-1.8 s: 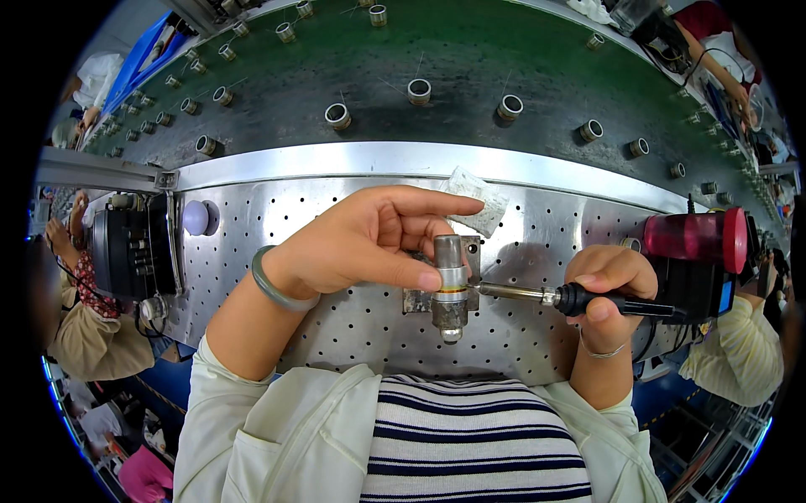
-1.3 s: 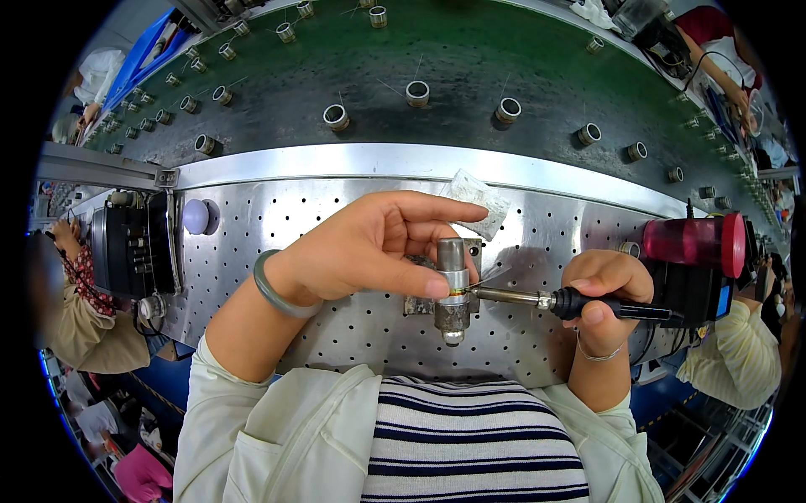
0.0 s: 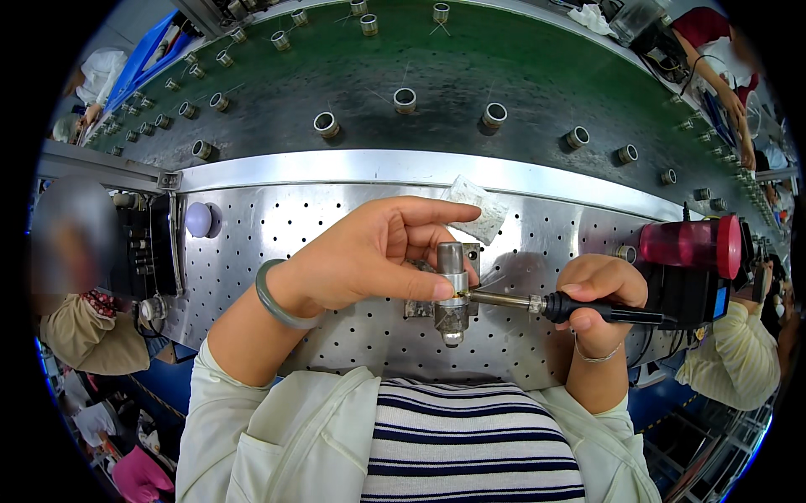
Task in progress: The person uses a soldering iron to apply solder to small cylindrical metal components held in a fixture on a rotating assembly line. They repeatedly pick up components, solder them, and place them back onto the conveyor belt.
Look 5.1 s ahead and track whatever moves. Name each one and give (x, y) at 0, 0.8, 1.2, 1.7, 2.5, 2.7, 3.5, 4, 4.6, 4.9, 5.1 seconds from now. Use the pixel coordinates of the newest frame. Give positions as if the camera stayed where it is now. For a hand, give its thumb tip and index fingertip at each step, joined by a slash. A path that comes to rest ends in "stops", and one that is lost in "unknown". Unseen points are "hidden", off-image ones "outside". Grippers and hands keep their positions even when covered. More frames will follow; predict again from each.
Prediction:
black-handled soldering iron: (562, 307) (594, 287) (589, 280) (594, 281) (584, 279) (582, 281) (561, 308) (561, 307) (558, 314) (573, 308) (576, 303)
small metal cylinder with wire leads: (452, 288) (231, 83) stops
small metal cylinder with wire leads: (326, 124) (326, 124) (382, 98) (393, 138) (445, 270) (445, 287) stops
left hand: (449, 299)/(480, 219) (252, 86)/(240, 70) (385, 104)/(377, 81) (382, 134)/(398, 100) (431, 269)/(469, 238) (433, 277)/(473, 223) (441, 304)/(438, 289) (440, 306)/(436, 292) (448, 295)/(479, 218) (446, 297)/(474, 213) (439, 291)/(472, 213)
right hand: (564, 318)/(574, 294) (613, 287)/(607, 271) (608, 279)/(602, 268) (609, 280)/(605, 269) (603, 276)/(599, 268) (598, 280)/(596, 271) (567, 319)/(576, 295) (563, 320)/(574, 294) (557, 325)/(571, 301) (578, 319)/(585, 296) (585, 316)/(592, 293)

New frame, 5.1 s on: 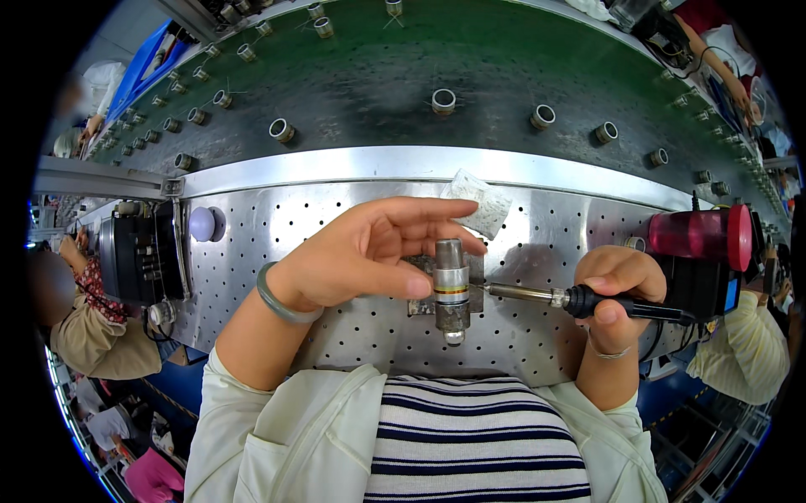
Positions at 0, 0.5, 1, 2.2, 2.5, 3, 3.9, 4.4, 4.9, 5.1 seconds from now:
black-handled soldering iron: (582, 301) (568, 301) (568, 304) (563, 311) (562, 310) (567, 306) (594, 281) (593, 282) (595, 278) (598, 286)
small metal cylinder with wire leads: (222, 98) (222, 98) (222, 98) (222, 98) (222, 98) (222, 98) (205, 108) (201, 110) (194, 113) (194, 113)
small metal cylinder with wire leads: (451, 285) (453, 286) (452, 287) (451, 286) (450, 286) (452, 286) (237, 88) (227, 95) stops
small metal cylinder with wire leads: (443, 102) (443, 102) (443, 102) (443, 102) (443, 102) (443, 102) (443, 102) (443, 102) (443, 102) (386, 99)
left hand: (439, 291)/(474, 208) (451, 296)/(477, 214) (448, 295)/(473, 213) (446, 295)/(469, 209) (446, 296)/(468, 208) (448, 293)/(473, 208) (239, 84)/(232, 68) (206, 110)/(205, 99) (395, 114)/(397, 79) (385, 126)/(392, 99)
right hand: (591, 314)/(598, 290) (572, 313)/(582, 288) (572, 315)/(582, 291) (559, 326)/(576, 298) (561, 325)/(576, 296) (571, 314)/(583, 289) (613, 281)/(610, 267) (612, 284)/(608, 269) (610, 275)/(610, 267) (606, 287)/(611, 274)

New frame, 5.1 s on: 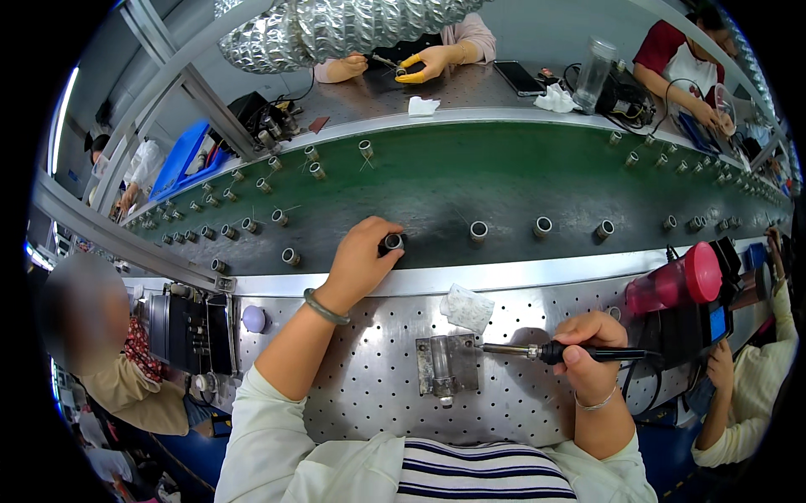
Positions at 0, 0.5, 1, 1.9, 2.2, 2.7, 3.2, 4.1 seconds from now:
black-handled soldering iron: (555, 352) (556, 347) (548, 348) (533, 371) (531, 369) (532, 375) (530, 376) (534, 367)
small metal cylinder with wire leads: (393, 243) (420, 308) (441, 362) stops
left hand: (398, 252)/(401, 230) (419, 310)/(422, 292) (442, 369)/(463, 344) (441, 374)/(440, 358) (439, 378)/(437, 366) (437, 373)/(451, 342) (440, 367)/(462, 311) (443, 370)/(463, 313)
right hand: (561, 351)/(566, 341) (566, 343)/(569, 335) (559, 345)/(562, 337) (537, 377)/(542, 359) (537, 377)/(542, 357) (533, 383)/(540, 362) (530, 387)/(539, 366) (539, 374)/(546, 356)

